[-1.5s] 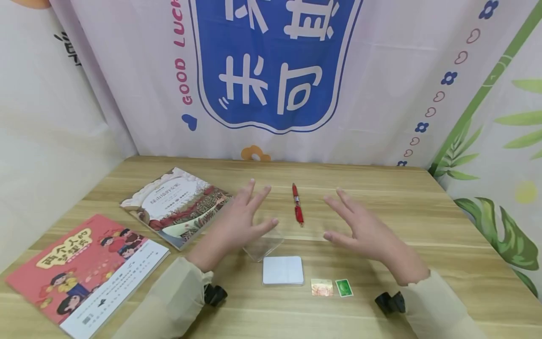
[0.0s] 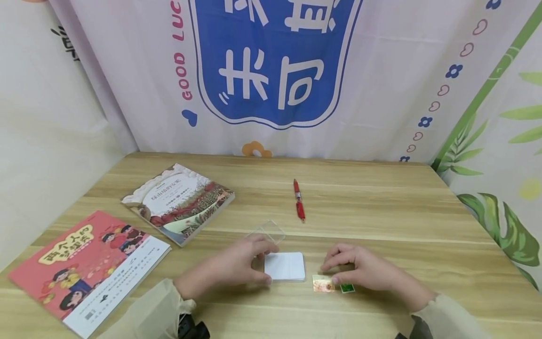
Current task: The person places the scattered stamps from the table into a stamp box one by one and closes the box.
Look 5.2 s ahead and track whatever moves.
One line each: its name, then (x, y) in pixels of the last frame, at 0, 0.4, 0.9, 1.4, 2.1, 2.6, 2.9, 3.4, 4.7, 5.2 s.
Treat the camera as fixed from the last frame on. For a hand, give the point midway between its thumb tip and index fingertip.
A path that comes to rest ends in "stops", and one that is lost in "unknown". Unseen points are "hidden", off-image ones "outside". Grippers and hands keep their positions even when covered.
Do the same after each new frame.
orange-yellow stamp: (324, 283) (323, 282) (322, 281) (322, 281) (311, 276) (296, 273) (288, 269) (281, 265) (275, 267) (275, 267)
right hand: (318, 276) (317, 280) (316, 279) (317, 279) (308, 269) (293, 265) (285, 261) (277, 259) (282, 253) (310, 263)

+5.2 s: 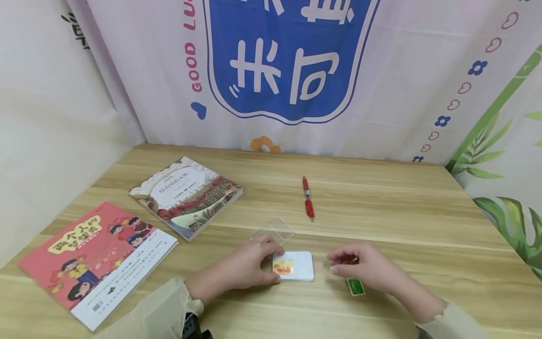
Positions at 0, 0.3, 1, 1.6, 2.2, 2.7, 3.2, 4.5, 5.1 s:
green stamp: (356, 286) (356, 286) (356, 286) (355, 285) (350, 277) (333, 271) (319, 266) (305, 266) (306, 266)
right hand: (320, 264) (334, 274) (343, 285) (344, 283) (340, 271) (326, 262) (312, 259) (297, 258) (298, 257)

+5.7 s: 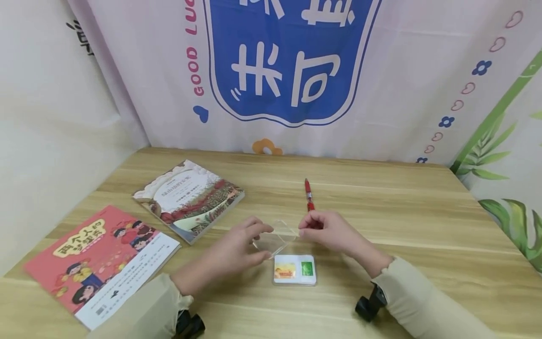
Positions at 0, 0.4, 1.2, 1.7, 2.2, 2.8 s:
clear plastic box lid: (274, 238) (273, 238) (273, 237) (281, 236) (292, 253) (295, 266)
left hand: (264, 241) (259, 236) (263, 238) (268, 237) (273, 249) (278, 262)
right hand: (292, 231) (274, 226) (275, 231) (284, 228) (294, 249) (298, 267)

